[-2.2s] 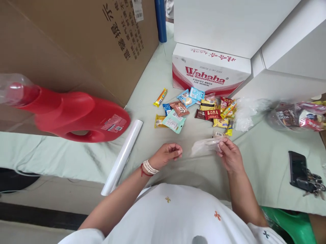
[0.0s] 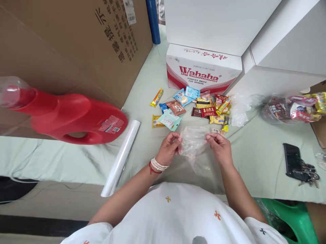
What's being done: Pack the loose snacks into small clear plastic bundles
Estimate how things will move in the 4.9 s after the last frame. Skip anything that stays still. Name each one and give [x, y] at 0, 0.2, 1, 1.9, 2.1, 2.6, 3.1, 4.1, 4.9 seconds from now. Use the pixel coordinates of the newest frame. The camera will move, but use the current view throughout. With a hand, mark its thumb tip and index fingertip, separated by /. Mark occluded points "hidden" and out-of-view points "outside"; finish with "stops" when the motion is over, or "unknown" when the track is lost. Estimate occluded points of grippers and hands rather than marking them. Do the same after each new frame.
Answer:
clear plastic wrap sheet: [194, 145] [192, 150] [199, 150] [188, 132] [189, 149] [190, 155] [182, 148] [190, 159] [188, 159]
yellow snack packet with blue logo: [218, 119] [218, 119] [218, 119] [218, 119] [218, 119] [218, 119] [218, 119] [218, 119] [218, 110]
left hand: [183, 139]/[179, 140] [181, 143]/[183, 145] [188, 137]/[183, 139] [142, 132]/[141, 129] [154, 168]/[157, 171] [177, 164]/[180, 155] [164, 142]/[163, 148] [169, 168]/[172, 146] [167, 163]/[170, 152]
right hand: [207, 136]/[206, 136] [203, 135]/[200, 134] [197, 136]/[198, 137] [233, 132]/[234, 130] [225, 161]/[220, 162] [198, 156]/[194, 149] [208, 146]/[207, 149] [237, 166]/[230, 164] [215, 115]/[220, 107]

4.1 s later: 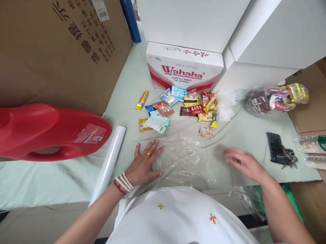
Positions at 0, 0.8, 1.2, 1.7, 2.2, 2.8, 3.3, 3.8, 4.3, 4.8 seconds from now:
clear plastic wrap sheet: [182, 159] [179, 160] [179, 160] [176, 169] [173, 170] [171, 151] [163, 152] [157, 159] [161, 159] [176, 152]
yellow snack packet with blue logo: [206, 117] [205, 107] [187, 103] [172, 154] [178, 153] [178, 153] [172, 151] [168, 153] [171, 155] [177, 152]
yellow snack packet with dark stripe: [191, 102] [191, 102] [187, 103] [171, 154] [171, 153] [171, 153] hidden hidden hidden hidden
left hand: [161, 171]/[163, 149] [159, 167]/[161, 155] [163, 170]/[162, 155] [153, 169]/[156, 154] [153, 190]/[161, 188] [151, 150]/[138, 140] [150, 150]/[150, 152] [140, 163]/[149, 164] [140, 162]/[147, 164] [175, 153]/[184, 148]
right hand: [226, 160]/[221, 159] [202, 113]/[207, 104] [190, 104]/[188, 95] [178, 157]/[172, 152] [200, 181]/[196, 180] [172, 136]/[171, 128] [178, 152]/[171, 152] [171, 151]/[161, 144] [181, 166]/[170, 164] [179, 163]/[171, 163]

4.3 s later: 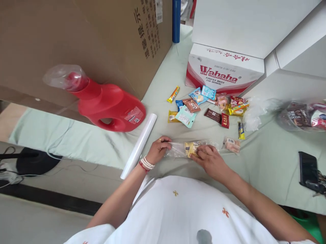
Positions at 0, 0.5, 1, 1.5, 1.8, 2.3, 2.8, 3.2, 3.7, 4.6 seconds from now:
clear plastic wrap sheet: [185, 149] [201, 146] [197, 148] [193, 142] [200, 142] [277, 139] [273, 121] stops
yellow snack packet with blue logo: [192, 149] [199, 147] [196, 148] [192, 142] [199, 141] [276, 139] [273, 121] stops
clear plastic wrap sheet: hidden hidden hidden hidden hidden hidden [253, 118] [258, 126] [208, 143] [208, 140]
left hand: [165, 148]/[171, 151] [198, 148]/[206, 144] [194, 148]/[190, 143] [190, 148]/[192, 140] [197, 152]/[196, 142] [190, 150]/[186, 149] [178, 150]/[173, 151] [191, 148]/[188, 149] [199, 137]/[193, 141] [187, 136]/[186, 141]
right hand: [201, 161]/[190, 157] [201, 157]/[193, 155] [203, 146]/[201, 148] [191, 154]/[190, 142] [195, 151]/[199, 140] [281, 143]/[282, 142] [264, 123]/[264, 124] [264, 133]/[263, 135] [222, 146]/[222, 150] [205, 139]/[204, 144]

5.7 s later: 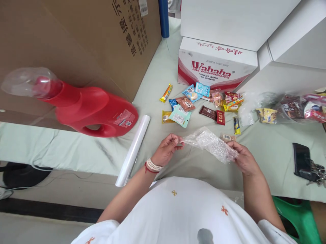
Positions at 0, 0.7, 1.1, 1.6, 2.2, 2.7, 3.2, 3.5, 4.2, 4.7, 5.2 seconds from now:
clear plastic wrap sheet: [210, 144] [183, 144] [189, 148] [192, 141] [193, 140] [196, 147] [195, 146] [198, 146] [198, 146] [193, 151] [189, 142]
left hand: [179, 140]/[177, 143] [169, 140]/[166, 144] [174, 149]/[170, 145] [185, 130]/[185, 135] [178, 135]/[185, 136] [198, 130]/[190, 136] [191, 130]/[190, 136] [188, 132]/[186, 139] [185, 131]/[184, 137] [185, 134]/[185, 139] [172, 133]/[172, 139]
right hand: [226, 150]/[226, 151] [197, 148]/[191, 148] [204, 152]/[197, 150] [212, 161]/[207, 161] [204, 132]/[205, 134] [206, 139]/[207, 141] [201, 143]/[201, 134] [214, 127]/[202, 128] [204, 133]/[195, 133] [190, 138]/[191, 135] [213, 134]/[213, 134]

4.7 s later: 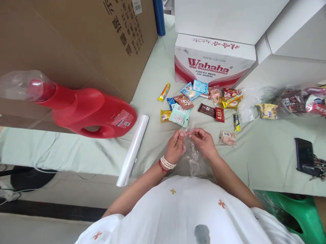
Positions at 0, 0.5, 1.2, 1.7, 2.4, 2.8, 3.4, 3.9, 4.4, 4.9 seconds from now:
clear plastic wrap sheet: [192, 149] [189, 140] [186, 139] [189, 140] [187, 141] [182, 142] [182, 144] [183, 146] [184, 148] [184, 149]
left hand: [184, 132]/[185, 137] [170, 132]/[171, 137] [166, 129]/[168, 135] [167, 128]/[169, 135] [167, 130]/[169, 135] [166, 134]/[170, 139] [164, 127]/[166, 133] [161, 133]/[159, 131] [185, 160]/[183, 140] [184, 158]/[181, 139]
right hand: [189, 136]/[191, 132] [212, 131]/[213, 131] [204, 141]/[205, 140] [198, 146]/[199, 141] [201, 142]/[202, 143] [192, 140]/[194, 144] [200, 146]/[197, 140] [204, 150]/[198, 143] [202, 154]/[200, 150] [192, 159]/[194, 160]

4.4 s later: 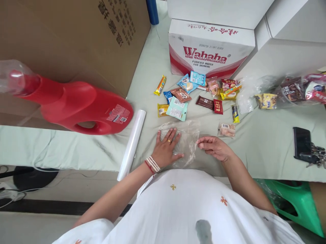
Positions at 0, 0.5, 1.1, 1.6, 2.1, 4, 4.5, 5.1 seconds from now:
clear plastic wrap sheet: [182, 142] [182, 143] [189, 146] [188, 146] [191, 149] [184, 139] [192, 142] [206, 141]
left hand: [184, 154]/[181, 134] [183, 153]/[180, 134] [184, 153]/[179, 133] [182, 154]/[175, 131] [182, 155]/[175, 131] [173, 142]/[174, 129] [179, 148]/[179, 133] [188, 146]/[194, 136]
right hand: [201, 147]/[198, 143] [191, 152]/[193, 154] [208, 160]/[206, 150] [209, 155]/[209, 147] [227, 161]/[231, 165] unknown

